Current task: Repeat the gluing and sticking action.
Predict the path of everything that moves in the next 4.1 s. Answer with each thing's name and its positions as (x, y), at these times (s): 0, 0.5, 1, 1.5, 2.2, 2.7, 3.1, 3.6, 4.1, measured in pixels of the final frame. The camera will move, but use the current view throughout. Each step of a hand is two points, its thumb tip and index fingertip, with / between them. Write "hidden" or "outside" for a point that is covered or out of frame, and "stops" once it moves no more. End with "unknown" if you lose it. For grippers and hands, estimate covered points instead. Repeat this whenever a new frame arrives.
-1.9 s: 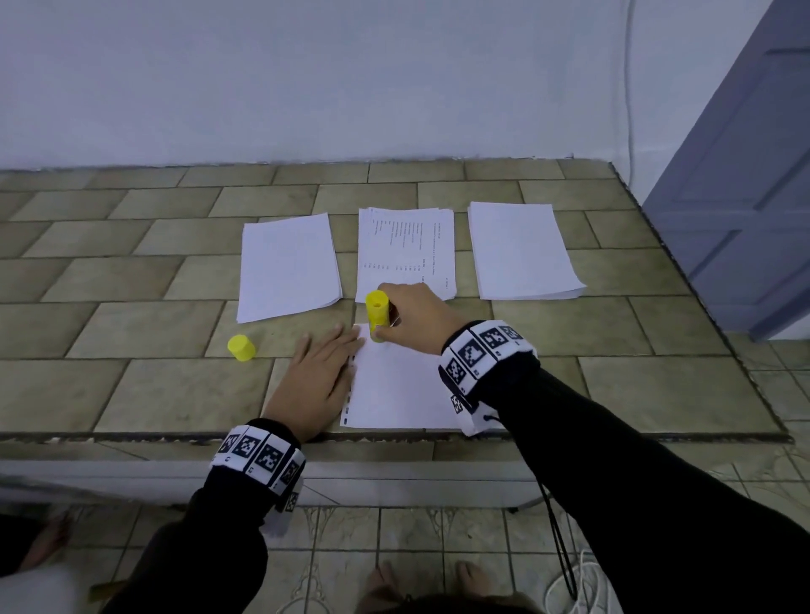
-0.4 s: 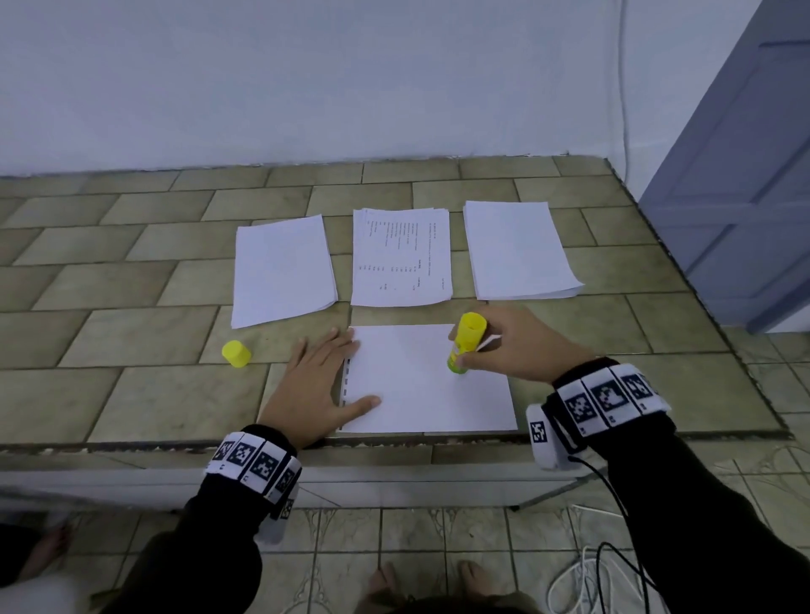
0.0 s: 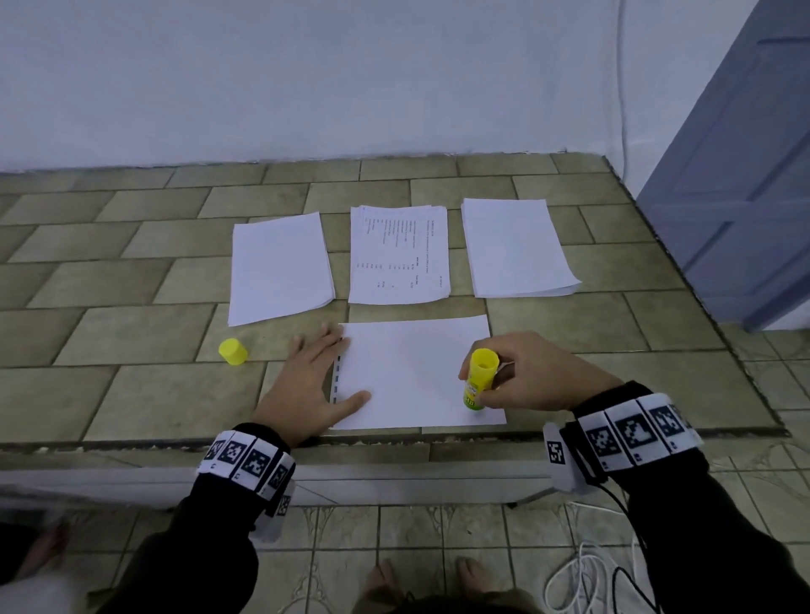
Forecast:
yellow glue stick: (480, 379) (480, 305) (506, 328) (538, 294) (539, 287) stops
blank white punched sheet: (515, 247) (515, 247) (515, 247) (515, 247) (515, 247) (515, 247) (497, 232) (383, 259) (407, 343)
left hand: (370, 392)/(347, 335) (371, 395)/(348, 333) (370, 392)/(347, 336) (370, 391)/(347, 333) (359, 377)/(348, 335) (350, 369)/(350, 331) (349, 367)/(350, 332) (296, 322)/(317, 309) (342, 355)/(354, 340)
right hand: (473, 398)/(464, 380) (476, 324)/(482, 316) (513, 330)/(507, 310) (532, 297)/(549, 281) (454, 259)/(458, 230) (493, 282)/(500, 274) (489, 263)/(496, 255) (431, 286)/(422, 265) (468, 364)/(451, 334)

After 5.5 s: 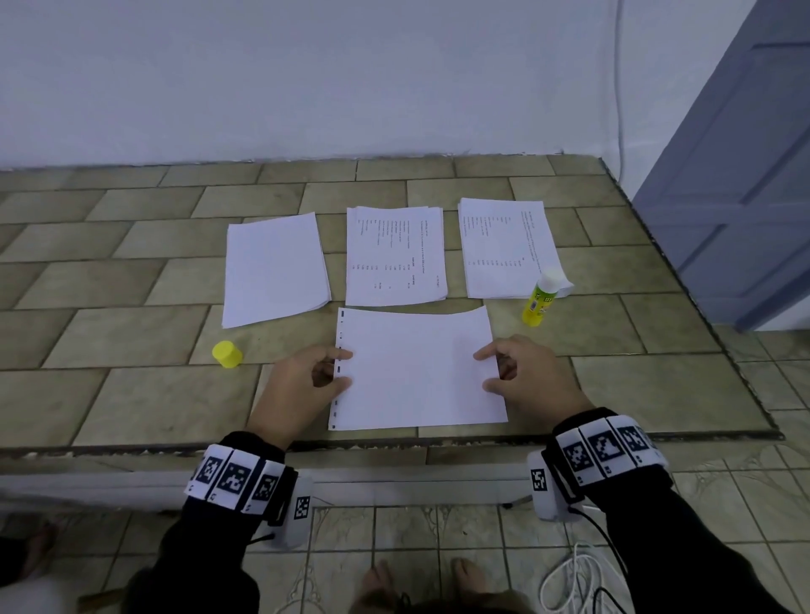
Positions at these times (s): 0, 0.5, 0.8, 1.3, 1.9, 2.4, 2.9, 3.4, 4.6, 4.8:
blank white punched sheet: (415, 368) (415, 369) (415, 369) (415, 370) (412, 374) (412, 374) (412, 374) (412, 374) (423, 376) (427, 337)
left hand: (350, 379)/(353, 355) (349, 380)/(354, 356) (348, 382)/(352, 359) (348, 385)/(351, 361) (376, 365)/(359, 325) (378, 368)/(362, 334) (378, 368)/(362, 337) (378, 367)/(361, 336) (373, 363)/(343, 322) (378, 361)/(328, 313)
right hand: (485, 383)/(473, 358) (484, 385)/(475, 360) (484, 384)/(475, 358) (484, 384)/(475, 358) (468, 394)/(472, 370) (429, 367)/(449, 327) (389, 389)/(409, 355) (390, 382)/(409, 350) (479, 319)/(468, 316) (500, 276)/(482, 280)

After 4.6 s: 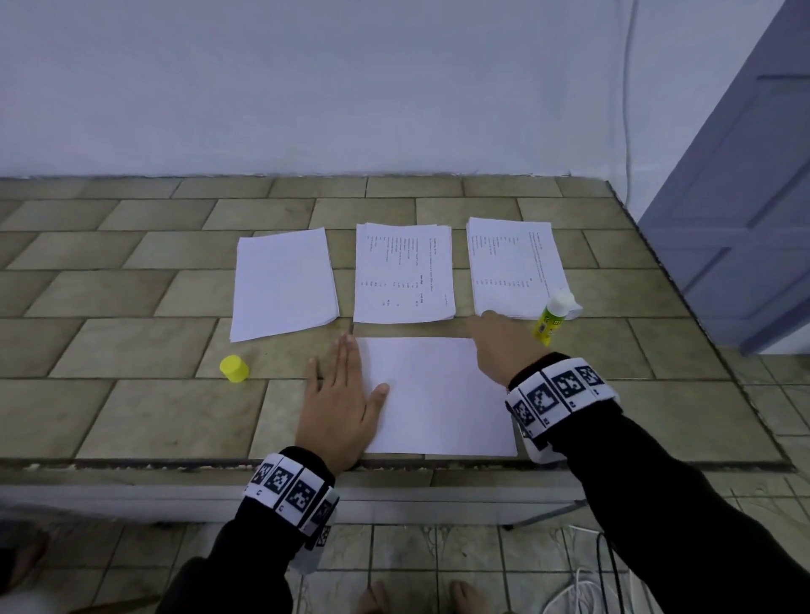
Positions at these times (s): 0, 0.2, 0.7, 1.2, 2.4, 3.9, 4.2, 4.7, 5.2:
yellow glue stick: (551, 319) (551, 319) (551, 319) (551, 319) (554, 321) (497, 316) (435, 315) (359, 327) (464, 326)
blank white punched sheet: (430, 395) (435, 357) (424, 252) (402, 272) stops
blank white punched sheet: (285, 284) (285, 284) (285, 284) (285, 284) (283, 271) (431, 393) (438, 400) stops
left hand: (382, 382)/(351, 338) (387, 380)/(337, 330) (388, 382)/(351, 332) (387, 381)/(355, 336) (330, 313)/(301, 299) (382, 401)/(378, 359) (378, 392)/(357, 344) (376, 394)/(353, 342) (375, 393)/(351, 341)
right hand: (488, 339)/(476, 336) (510, 298)/(492, 301) (469, 267)/(457, 261) (442, 294)/(438, 286) (533, 313)/(560, 301) (485, 325)/(491, 303) (420, 323)/(435, 303) (357, 336)/(364, 322) (460, 328)/(471, 321)

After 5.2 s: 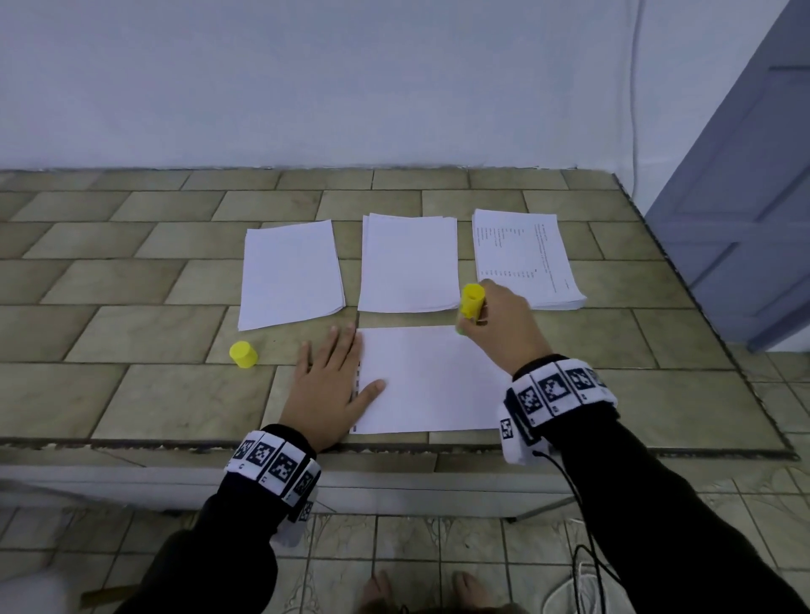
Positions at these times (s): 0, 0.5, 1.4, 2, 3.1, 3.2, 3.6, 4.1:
yellow glue stick: (470, 308) (439, 316) (491, 340) (378, 391) (513, 381) (472, 379) (371, 393) (378, 320)
left hand: (381, 379)/(358, 330) (387, 383)/(362, 332) (376, 374)/(361, 333) (364, 376)/(363, 335) (365, 372)/(363, 335) (365, 371)/(363, 334) (367, 376)/(363, 336) (362, 370)/(364, 334)
right hand: (465, 316)/(476, 309) (425, 333)/(438, 321) (483, 356)/(493, 352) (373, 408)/(373, 391) (505, 398)/(503, 381) (460, 396)/(456, 368) (369, 407)/(367, 390) (377, 337)/(380, 318)

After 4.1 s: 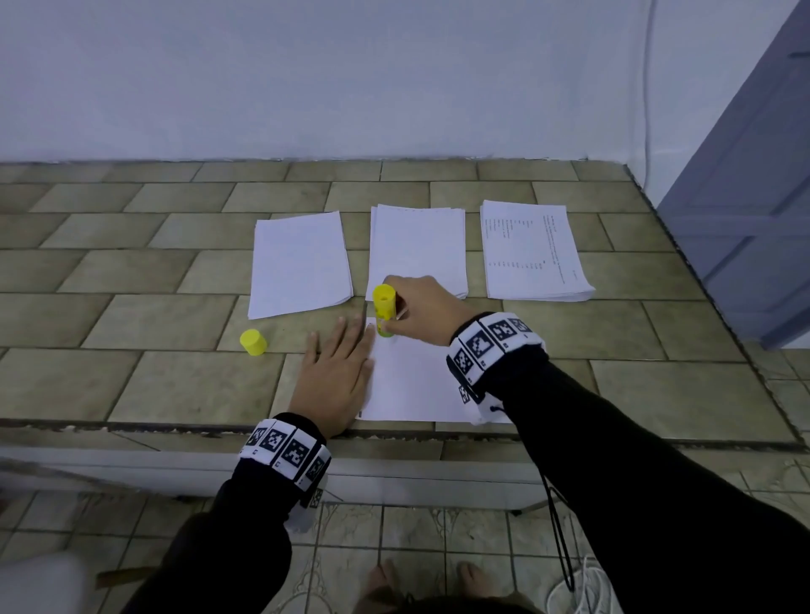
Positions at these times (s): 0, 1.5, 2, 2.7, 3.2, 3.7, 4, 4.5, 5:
yellow glue stick: (385, 309) (460, 305) (495, 364) (502, 294) (530, 320) (576, 291) (580, 283) stops
left hand: (369, 358)/(371, 324) (398, 384)/(366, 322) (389, 381)/(358, 321) (388, 382)/(358, 320) (390, 382)/(357, 325) (389, 381)/(357, 324) (384, 379)/(359, 329) (380, 372)/(359, 321) (377, 371)/(364, 321)
right hand: (384, 326)/(387, 308) (451, 323)/(457, 315) (482, 384)/(476, 368) (489, 315)/(496, 299) (531, 330)/(532, 318) (569, 300)/(593, 288) (562, 261)/(601, 239) (502, 276)/(513, 271) (492, 280)/(515, 271)

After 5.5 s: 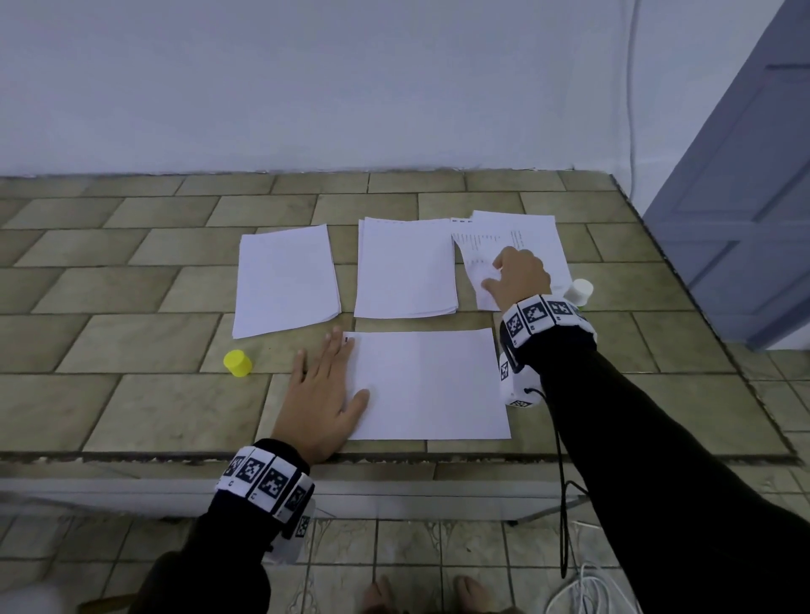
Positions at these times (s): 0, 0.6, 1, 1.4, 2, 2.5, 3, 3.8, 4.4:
printed white punched sheet: (496, 257) (392, 312) (413, 343) (416, 357) (422, 383) stops
left hand: (364, 388)/(351, 337) (292, 306)/(305, 296) (346, 362)/(357, 323) (351, 362)/(359, 338) (362, 384)/(366, 360) (364, 389)/(365, 364) (363, 392)/(363, 367) (361, 396)/(362, 371) (373, 368)/(363, 332)
right hand: (488, 279)/(500, 264) (440, 343)/(429, 322) (470, 364)/(457, 338) (483, 375)/(482, 352) (489, 401)/(487, 373) (489, 404)/(488, 376) (489, 406)/(487, 378) (487, 408)/(486, 379) (491, 396)/(486, 369)

